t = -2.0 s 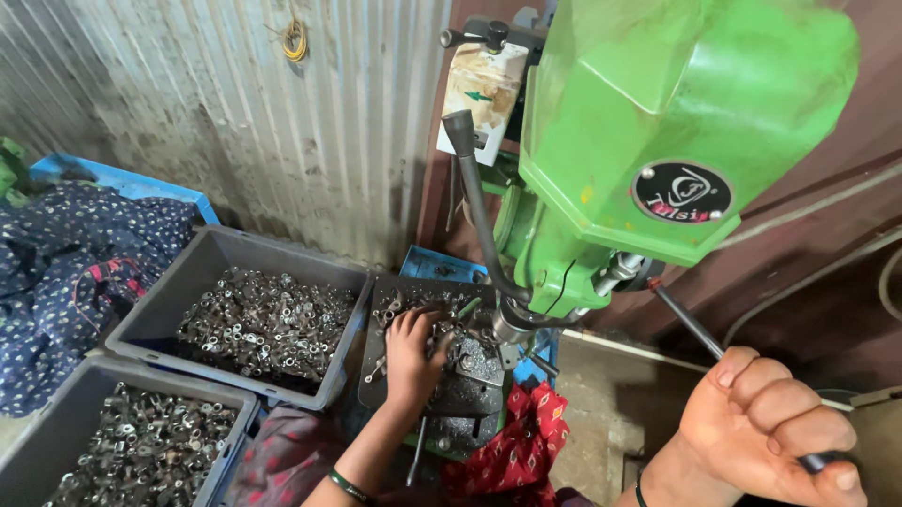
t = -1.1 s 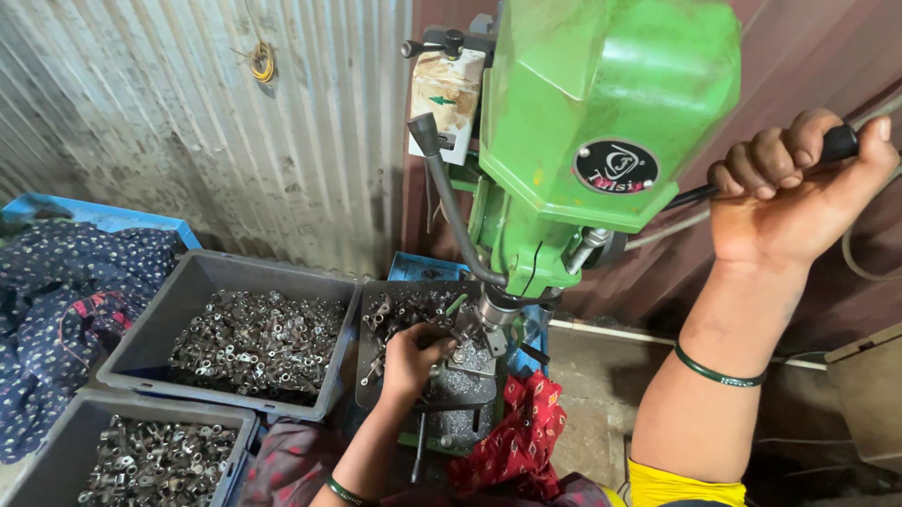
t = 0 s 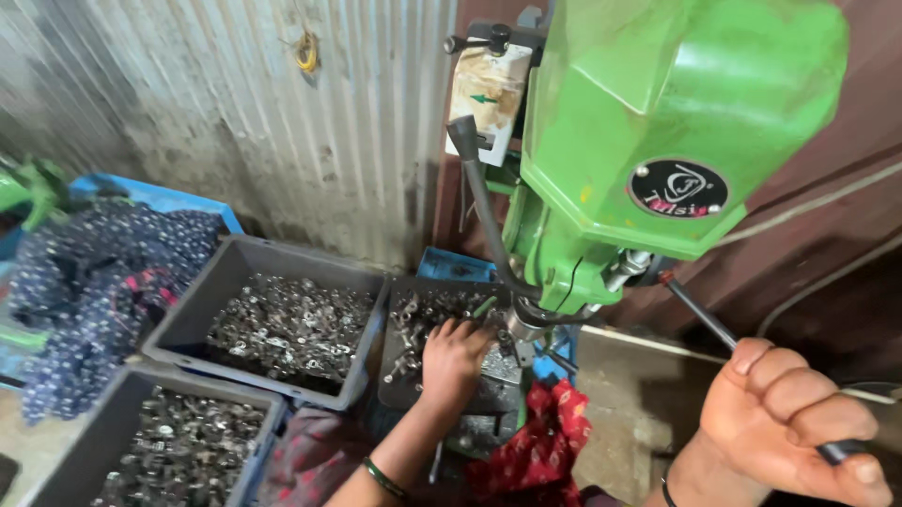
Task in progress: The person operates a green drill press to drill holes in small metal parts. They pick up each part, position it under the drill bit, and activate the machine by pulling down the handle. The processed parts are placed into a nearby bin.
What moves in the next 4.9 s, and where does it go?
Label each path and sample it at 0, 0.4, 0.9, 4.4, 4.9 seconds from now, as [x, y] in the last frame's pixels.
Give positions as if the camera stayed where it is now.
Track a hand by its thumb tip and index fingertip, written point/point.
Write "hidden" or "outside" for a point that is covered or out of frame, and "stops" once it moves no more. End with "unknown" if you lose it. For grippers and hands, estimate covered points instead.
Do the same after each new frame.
drill press feed handle: [740, 352] [739, 336] [765, 251] hidden hidden
left hand: [494, 341]/[493, 326] [493, 340]/[489, 329] [395, 312]/[369, 284] [497, 326]/[491, 313] [442, 313]/[439, 303]
right hand: [879, 463]/[808, 431] [826, 431]/[798, 409] [885, 243]/[858, 294] unknown

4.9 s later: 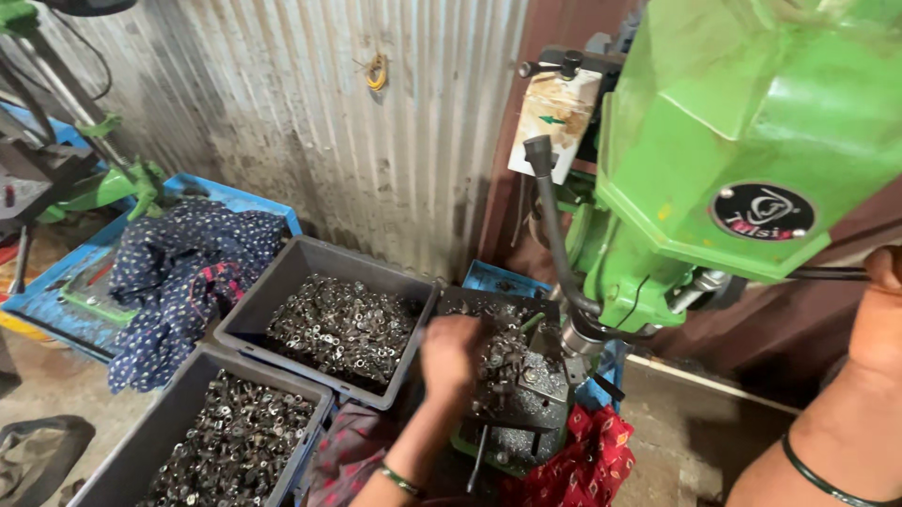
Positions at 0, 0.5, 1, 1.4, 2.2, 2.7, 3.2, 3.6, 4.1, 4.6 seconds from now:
drill press feed handle: hidden [864, 281] [885, 283] [888, 279] [823, 392] outside outside outside [882, 333] [833, 389]
small metal eye part: hidden hidden [526, 362] [545, 364] [542, 346] hidden hidden hidden hidden hidden
small metal eye part: hidden hidden hidden hidden hidden [541, 337] [551, 355] stops
left hand: [488, 332]/[486, 322] [451, 378]/[442, 355] [536, 370]/[530, 349] [545, 370]/[534, 353] [533, 353]/[519, 324] [544, 333]/[532, 345] [547, 357]/[544, 342] stops

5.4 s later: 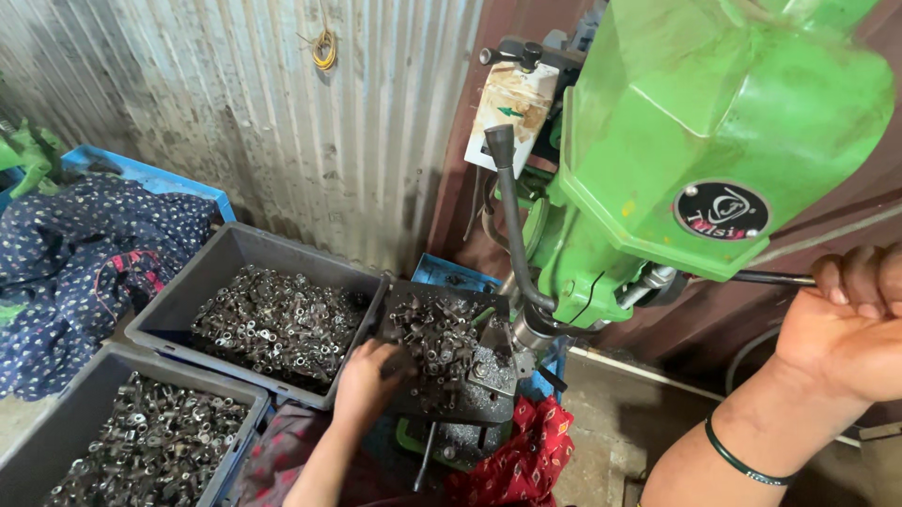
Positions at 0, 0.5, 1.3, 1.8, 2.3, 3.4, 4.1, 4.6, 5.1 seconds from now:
drill press feed handle: [810, 282] [811, 280] [810, 282] [809, 282] [744, 380] [812, 266] [825, 273] [810, 276] [821, 277]
small metal eye part: hidden [449, 350] [497, 351] [501, 350] [502, 347] hidden hidden hidden hidden
small metal eye part: hidden hidden hidden hidden hidden [496, 351] [494, 342] [478, 340] [485, 338]
left hand: [414, 363]/[403, 342] [457, 361]/[442, 339] [479, 373]/[494, 356] [479, 372]/[498, 349] [490, 355]/[496, 340] [490, 354]/[487, 358] [484, 335]/[479, 339] [479, 340]/[476, 347] [480, 331]/[479, 336]
right hand: outside/[885, 331] outside/[892, 331] outside outside [858, 480]/[818, 470] outside outside outside outside

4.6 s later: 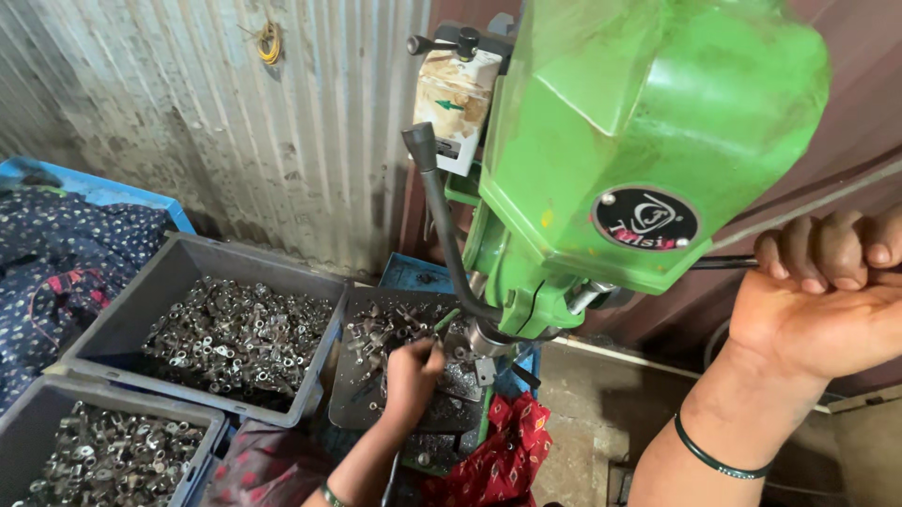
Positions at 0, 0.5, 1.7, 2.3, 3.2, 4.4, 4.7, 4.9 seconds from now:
drill press feed handle: [761, 262] [771, 264] [762, 258] [758, 259] [725, 325] [755, 278] stops
small metal eye part: [441, 342] [449, 339] [453, 357] [461, 354] [461, 353] hidden hidden hidden
left hand: [441, 343]/[440, 349] [442, 332]/[443, 338] [447, 363]/[442, 351] [456, 361]/[455, 349] stops
right hand: outside/[858, 286] outside/[858, 291] outside/[847, 283] outside/[856, 292] outside/[830, 388] outside/[862, 302] outside/[866, 296] outside/[864, 315]

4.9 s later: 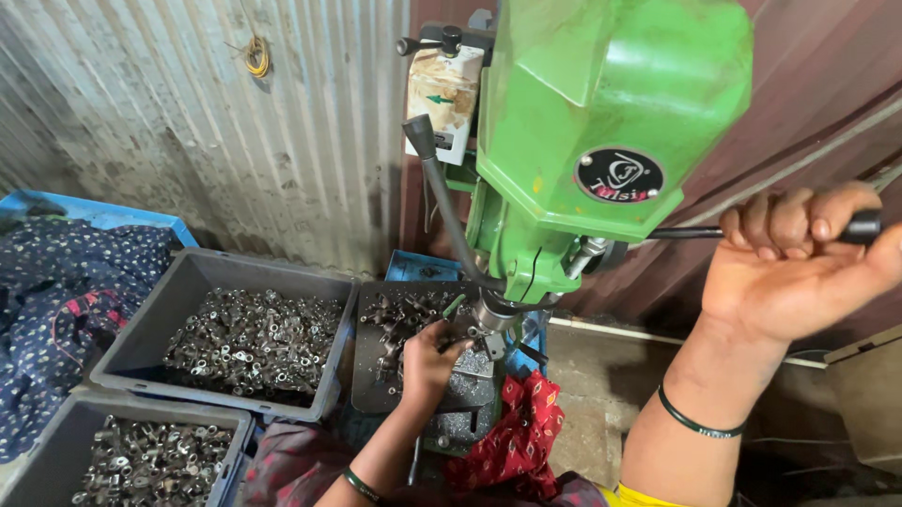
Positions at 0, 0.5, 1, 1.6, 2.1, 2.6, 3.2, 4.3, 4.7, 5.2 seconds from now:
drill press feed handle: [736, 232] [690, 328] [732, 253] [736, 237] [692, 325] [700, 313] [749, 219] [746, 228] [697, 338] [719, 304]
left hand: [470, 343]/[461, 330] [465, 340]/[461, 328] [464, 327]/[458, 330] [463, 352]/[456, 341] [465, 334]/[457, 316] [458, 337]/[455, 315] [366, 320]/[370, 288] [476, 343]/[462, 336] [473, 340]/[453, 311] [435, 319]/[418, 298]
right hand: outside/[825, 251] [799, 421]/[748, 403] outside/[820, 280] outside/[823, 245] [799, 406]/[755, 392] [839, 410]/[776, 372] [849, 194]/[826, 244] [887, 229]/[838, 256] [803, 420]/[769, 422] [868, 369]/[809, 363]

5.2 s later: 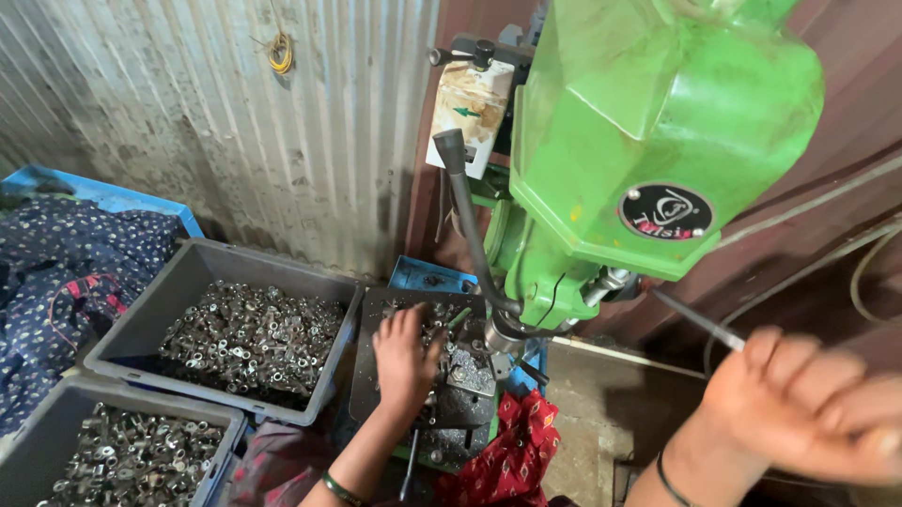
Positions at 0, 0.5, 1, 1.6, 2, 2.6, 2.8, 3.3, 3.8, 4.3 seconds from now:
drill press feed handle: [737, 344] [770, 248] [768, 250] [707, 371] [730, 345] [754, 272] [757, 274] [763, 280] [760, 282] [710, 377]
small metal eye part: hidden [454, 347] [477, 352] [476, 348] [478, 347] hidden hidden hidden hidden hidden
left hand: [441, 332]/[425, 310] [448, 350]/[450, 336] [473, 363]/[469, 343] [466, 357]/[467, 342] [470, 358]/[468, 343] [393, 303]/[383, 289] [393, 312]/[385, 287] [471, 366]/[461, 344] [480, 363]/[472, 343] [478, 363]/[464, 345]
right hand: [894, 427]/[830, 415] outside/[860, 259] outside/[856, 264] [811, 470]/[774, 459] [868, 436]/[813, 410] outside/[841, 303] outside/[846, 307] outside/[855, 312] outside/[857, 326] [799, 465]/[776, 468]

